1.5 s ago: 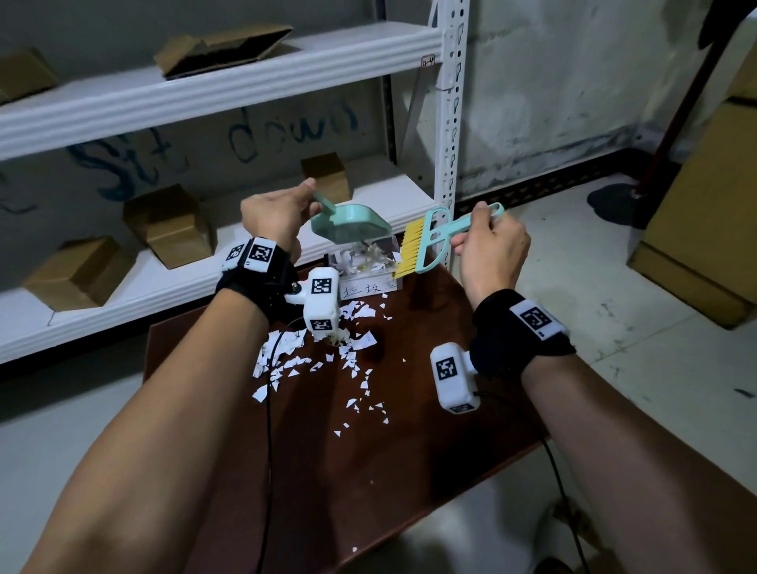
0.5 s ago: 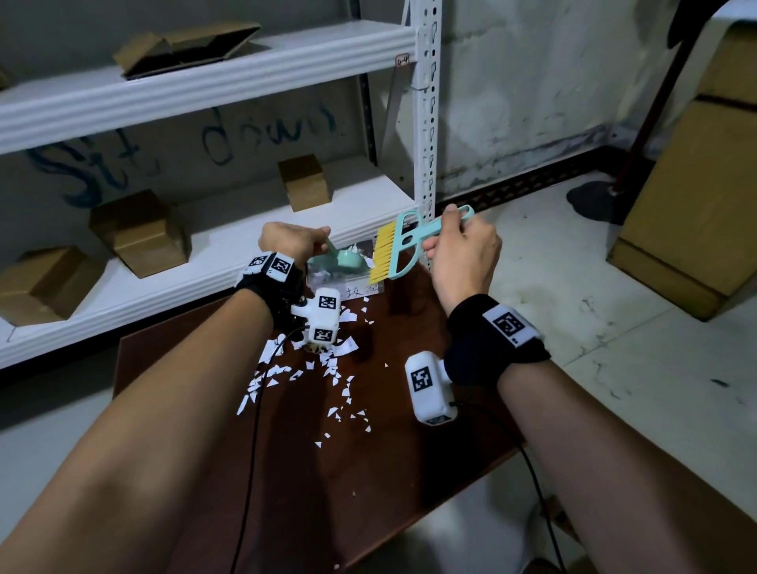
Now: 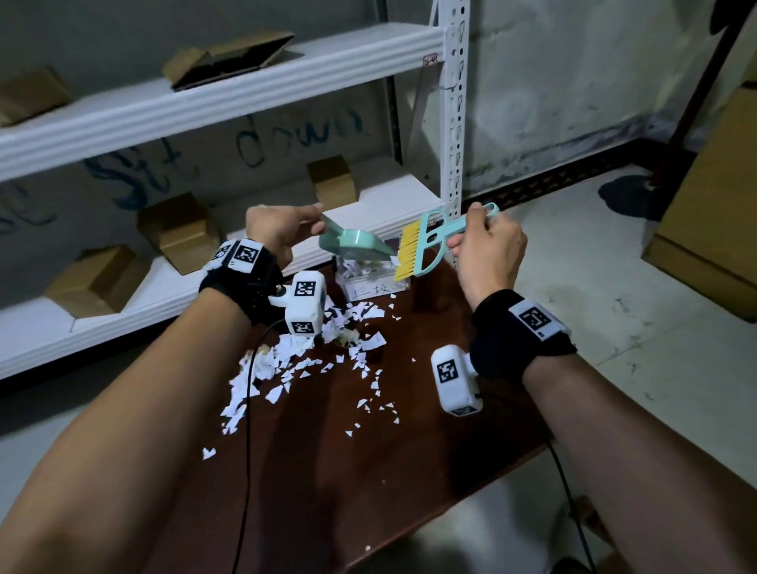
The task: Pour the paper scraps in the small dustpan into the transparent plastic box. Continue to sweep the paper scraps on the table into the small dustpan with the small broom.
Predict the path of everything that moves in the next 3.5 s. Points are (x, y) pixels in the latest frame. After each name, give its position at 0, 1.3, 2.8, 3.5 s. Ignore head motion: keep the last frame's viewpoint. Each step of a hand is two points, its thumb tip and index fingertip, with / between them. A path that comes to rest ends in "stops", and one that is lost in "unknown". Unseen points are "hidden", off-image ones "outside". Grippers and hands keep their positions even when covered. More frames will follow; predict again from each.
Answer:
small mint-green dustpan: (356, 244) (193, 303) (133, 323) (146, 319)
small mint-green broom with yellow bristles: (427, 243) (324, 308) (308, 317) (318, 336)
left hand: (325, 211)/(319, 218) (124, 347)/(135, 339) (62, 369)/(67, 361) (79, 363)/(88, 356)
right hand: (482, 198)/(456, 230) (338, 303)/(339, 299) (338, 312)/(323, 308) (344, 330)/(335, 332)

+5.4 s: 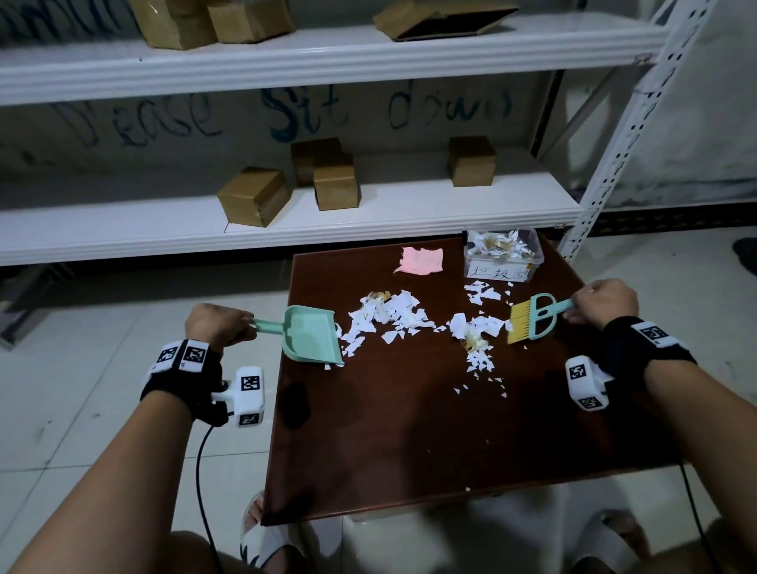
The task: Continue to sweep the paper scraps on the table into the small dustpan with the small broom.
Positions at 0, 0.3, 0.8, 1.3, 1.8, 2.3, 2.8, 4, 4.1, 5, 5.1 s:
small mint-green dustpan: (310, 334) (339, 326) (365, 324) (368, 324) (371, 324) (364, 326) (383, 328) (391, 330) (392, 326) (404, 333) (403, 333)
small mint-green broom with yellow bristles: (537, 317) (521, 318) (504, 307) (433, 280) (411, 301) (514, 304) (534, 332) (456, 322) (458, 319) (443, 306) (445, 307)
pile of white paper scraps: (420, 320) (426, 319) (434, 321) (431, 323) (431, 330) (434, 338) (439, 339) (430, 339) (426, 329) (406, 332) (403, 332)
left hand: (246, 319)/(247, 313) (283, 314)/(285, 312) (310, 310)/(312, 308) (311, 317)/(312, 317) (314, 314)/(315, 315) (309, 311)/(310, 311) (329, 309)/(331, 311) (328, 324)/(335, 326) (327, 324)/(335, 324) (340, 337)/(351, 336) (337, 338)/(349, 337)
right hand: (578, 304)/(575, 305) (555, 310)/(554, 308) (543, 286)/(532, 294) (459, 283)/(445, 282) (446, 299)/(437, 308) (549, 277)/(538, 282) (579, 307)/(570, 316) (492, 313)/(494, 314) (500, 308)/(503, 309) (482, 290)/(483, 295) (477, 281)/(478, 290)

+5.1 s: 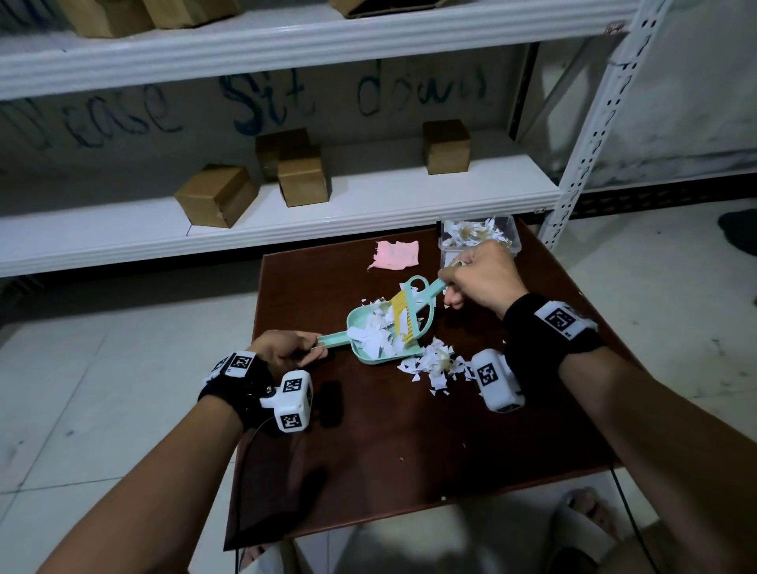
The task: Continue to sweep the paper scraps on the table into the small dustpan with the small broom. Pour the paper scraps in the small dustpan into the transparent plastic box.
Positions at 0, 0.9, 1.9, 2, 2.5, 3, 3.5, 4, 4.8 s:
small mint-green dustpan: (376, 334) (389, 321) (418, 259) (435, 240) (481, 231) (487, 235) (477, 233) (491, 234) (503, 233)
small mint-green broom with yellow bristles: (414, 307) (410, 281) (516, 276) (515, 286) (521, 295) (524, 295) (528, 295) (526, 293) (522, 293)
pile of white paper scraps: (378, 331) (392, 323) (415, 257) (433, 235) (481, 227) (487, 230) (480, 228) (494, 225) (503, 224)
left hand: (307, 343)/(320, 341) (318, 334)/(330, 329) (349, 284)/(362, 278) (368, 262)/(381, 257) (429, 233)/(436, 234) (435, 232)/(440, 232) (441, 238)/(439, 235) (471, 218)/(457, 225) (487, 216)/(472, 222)
right hand: (446, 277)/(447, 287) (455, 262)/(449, 258) (571, 247)/(561, 256) (565, 250)/(560, 261) (568, 263)/(559, 273) (567, 263)/(562, 272) (561, 258)/(565, 268) (567, 271)/(566, 272) (559, 267)/(554, 268)

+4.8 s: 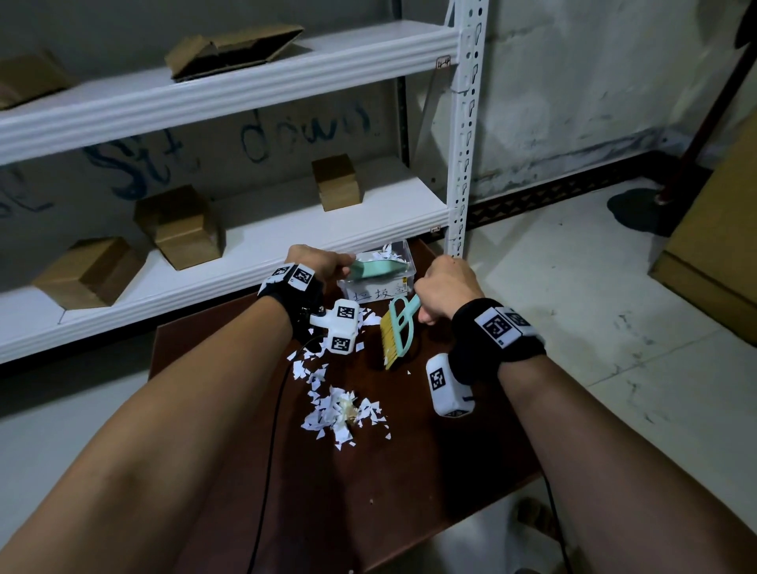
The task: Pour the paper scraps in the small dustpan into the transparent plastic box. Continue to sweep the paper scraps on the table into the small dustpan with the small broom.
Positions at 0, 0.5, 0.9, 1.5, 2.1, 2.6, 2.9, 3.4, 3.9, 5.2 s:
small mint-green dustpan: (377, 267) (371, 247) (365, 235) (353, 215) (312, 237) (265, 271) (242, 296) (225, 299) (198, 297) (128, 294)
small mint-green broom with yellow bristles: (400, 328) (395, 327) (396, 325) (399, 320) (404, 319) (430, 271) (421, 283) (406, 317) (365, 378) (172, 431)
pile of white paper scraps: (383, 256) (339, 414) stops
left hand: (359, 254)/(344, 263) (343, 223)/(332, 233) (333, 212)/(322, 221) (305, 201)/(302, 204) (251, 248)/(247, 244) (202, 303)/(201, 296) (182, 334)/(182, 325) (162, 346)/(165, 332) (127, 348)/(130, 332) (35, 358)/(48, 341)
right hand: (429, 295)/(424, 296) (424, 285)/(419, 295) (425, 286)/(420, 299) (429, 280)/(428, 289) (433, 284)/(434, 292) (450, 264)/(451, 261) (448, 284)/(447, 277) (416, 313)/(424, 313) (355, 345)/(376, 352) (209, 385)/(211, 411)

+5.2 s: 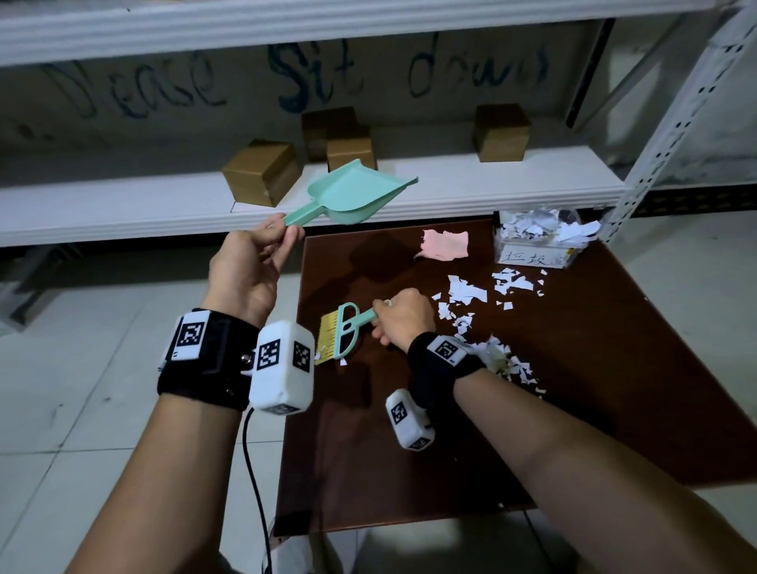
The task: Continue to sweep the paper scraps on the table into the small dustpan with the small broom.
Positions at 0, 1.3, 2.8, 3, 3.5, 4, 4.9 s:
small mint-green dustpan: (356, 193) (391, 199) (390, 209) (389, 207) (410, 207) (424, 213) (414, 214)
small mint-green broom with yellow bristles: (343, 330) (497, 253) (448, 274) (428, 282) (446, 321) (503, 268) (510, 285)
left hand: (279, 230)/(282, 219) (315, 236)/(318, 223) (313, 244)/(316, 230) (314, 242)/(317, 228) (334, 240)/(338, 226) (348, 243)/(351, 229) (340, 244)/(343, 230)
right hand: (380, 299)/(378, 324) (512, 249)/(518, 253) (466, 281)/(466, 284) (441, 295)/(444, 292) (472, 321)/(464, 315) (534, 265)/(532, 269) (539, 288)/(530, 286)

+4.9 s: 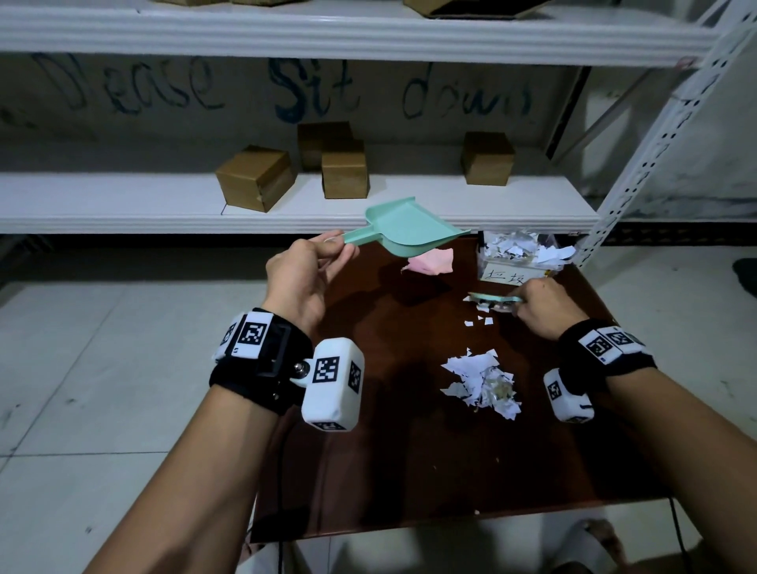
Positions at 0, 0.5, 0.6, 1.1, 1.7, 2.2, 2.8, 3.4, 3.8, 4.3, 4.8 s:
small mint-green dustpan: (408, 227) (431, 233) (431, 235) (428, 238) (433, 243) (422, 289) (408, 357) (426, 362) (443, 367) (452, 366) (450, 356)
small mint-green broom with yellow bristles: (492, 301) (505, 334) (512, 313) (530, 289) (513, 320) (522, 330) (565, 369) (559, 377) (514, 364) (492, 351) (513, 308)
pile of white paper scraps: (483, 381) (483, 381) (483, 381) (483, 381) (483, 381) (483, 381) (483, 381) (483, 381) (473, 374) (453, 367) (442, 356)
left hand: (336, 251)/(340, 238) (358, 252)/(360, 240) (359, 253)/(361, 241) (358, 254)/(360, 243) (365, 255)/(367, 246) (352, 283)/(360, 273) (349, 332)/(354, 327) (368, 335)/(368, 335) (382, 341)/(384, 341) (388, 355)/(394, 355) (382, 358)/(390, 356)
right hand: (519, 304)/(511, 302) (535, 322)/(523, 327) (543, 311)/(530, 314) (554, 301)/(548, 299) (545, 325)/(534, 328) (555, 308)/(547, 314) (603, 336)/(607, 339) (605, 352)/(610, 355) (552, 341)/(556, 344) (533, 320)/(528, 328) (557, 284)/(550, 285)

